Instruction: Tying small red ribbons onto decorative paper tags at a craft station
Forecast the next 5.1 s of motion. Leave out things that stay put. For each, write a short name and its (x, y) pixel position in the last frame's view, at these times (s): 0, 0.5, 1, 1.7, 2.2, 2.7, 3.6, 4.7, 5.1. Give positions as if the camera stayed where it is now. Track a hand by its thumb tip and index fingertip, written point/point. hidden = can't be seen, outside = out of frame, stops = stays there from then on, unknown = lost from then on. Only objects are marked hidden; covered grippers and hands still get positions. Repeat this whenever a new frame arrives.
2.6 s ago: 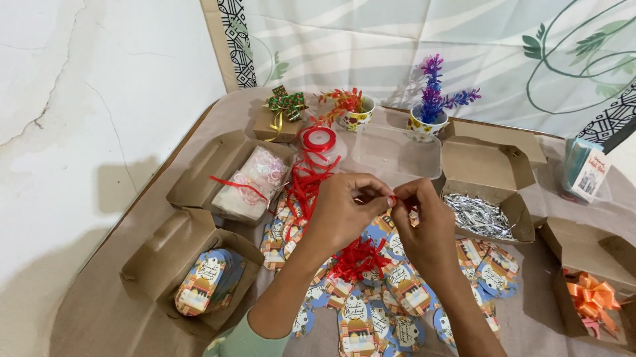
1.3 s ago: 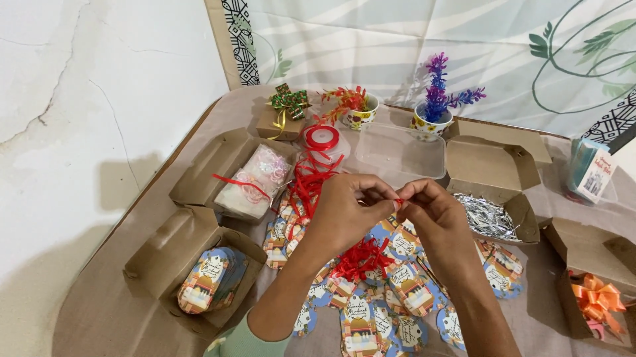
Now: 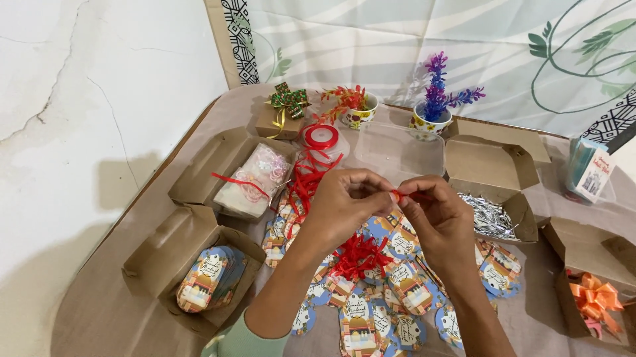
left hand: (395, 199)/(394, 192) (384, 188)/(386, 182) (381, 186)/(382, 181) (379, 190)/(381, 188) (394, 209)/(393, 173) (394, 207)/(389, 175) (388, 213)/(393, 181) (390, 202)/(381, 169) (392, 206)/(383, 172)
right hand: (401, 201)/(399, 191) (393, 206)/(403, 189) (387, 212)/(397, 194) (391, 222)/(396, 200) (395, 218)/(405, 191) (387, 224)/(396, 191) (395, 203)/(395, 206) (394, 209)/(394, 196) (398, 213)/(394, 197)

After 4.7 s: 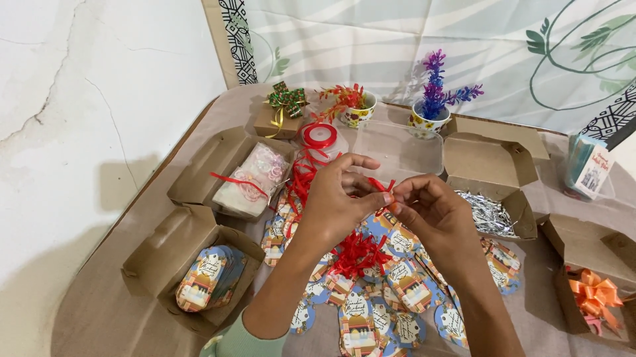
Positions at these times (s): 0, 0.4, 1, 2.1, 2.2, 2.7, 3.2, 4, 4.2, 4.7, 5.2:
small red ribbon bow: (385, 193) (386, 197) (388, 195) (388, 197) (389, 197) (388, 203) (382, 195) (394, 194) (398, 192) (400, 198) (393, 199)
left hand: (387, 200)/(379, 168) (389, 204)/(380, 170) (394, 208)/(385, 173) (388, 203)/(381, 175) (389, 204)/(382, 174) (386, 208)/(378, 185) (385, 198)/(367, 180) (391, 192)/(392, 182) (390, 195)/(390, 186) (395, 201)/(395, 199) (391, 195)/(393, 201)
right hand: (392, 207)/(392, 194) (396, 212)/(391, 195) (401, 199)/(395, 187) (382, 214)/(385, 192) (384, 214)/(386, 192) (388, 222)/(385, 198) (383, 213)/(387, 187) (388, 210)/(392, 187) (395, 208)/(400, 186) (394, 212)/(396, 185) (392, 215)/(395, 184)

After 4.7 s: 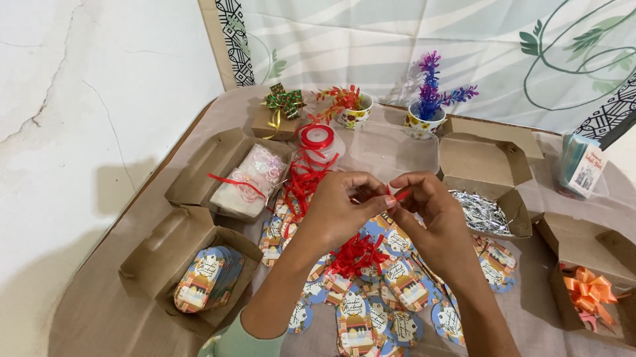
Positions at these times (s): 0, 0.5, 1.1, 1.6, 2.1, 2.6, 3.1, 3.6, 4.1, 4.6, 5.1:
short red ribbon strip: hidden hidden hidden hidden hidden (323, 172) (317, 167) (322, 176) (324, 157) (372, 177) (376, 182)
left hand: (390, 200)/(390, 198) (387, 194)/(389, 200) (362, 234)/(361, 235) (325, 191)/(319, 183) (319, 184)/(324, 185) (323, 173)/(321, 172) (317, 169)/(317, 163) (325, 176)/(325, 181) (321, 159)/(324, 153) (378, 174)/(383, 167) (374, 165)/(377, 159)
right hand: (390, 211)/(392, 184) (388, 214)/(390, 183) (395, 199)/(395, 179) (391, 190)/(390, 180) (387, 203)/(384, 201) (390, 202)/(386, 204) (392, 203)/(387, 204) (393, 210)/(390, 210) (401, 201)/(399, 197) (386, 179)/(388, 169) (378, 195)/(377, 191)

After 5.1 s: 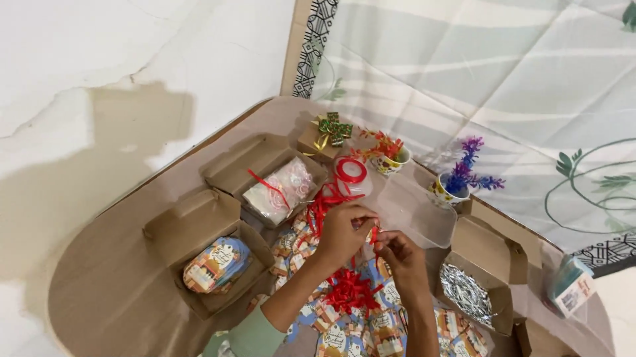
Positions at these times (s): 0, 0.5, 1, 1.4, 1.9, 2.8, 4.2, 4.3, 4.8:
short red ribbon strip: (376, 234) (368, 234) (366, 245) (368, 238) (371, 233) (375, 235) (372, 241) stops
left hand: (377, 221)/(380, 216) (366, 216)/(367, 218) (367, 245)/(358, 255) (361, 227)/(364, 229) (357, 219)/(358, 220) (372, 238)/(369, 233) (370, 242)/(370, 235) (371, 242)/(370, 236) (371, 248)/(372, 237)
right hand: (376, 246)/(376, 241) (378, 246)/(377, 247) (377, 249)/(373, 249) (373, 258)/(370, 260) (386, 244)/(386, 246) (375, 240)/(375, 236) stops

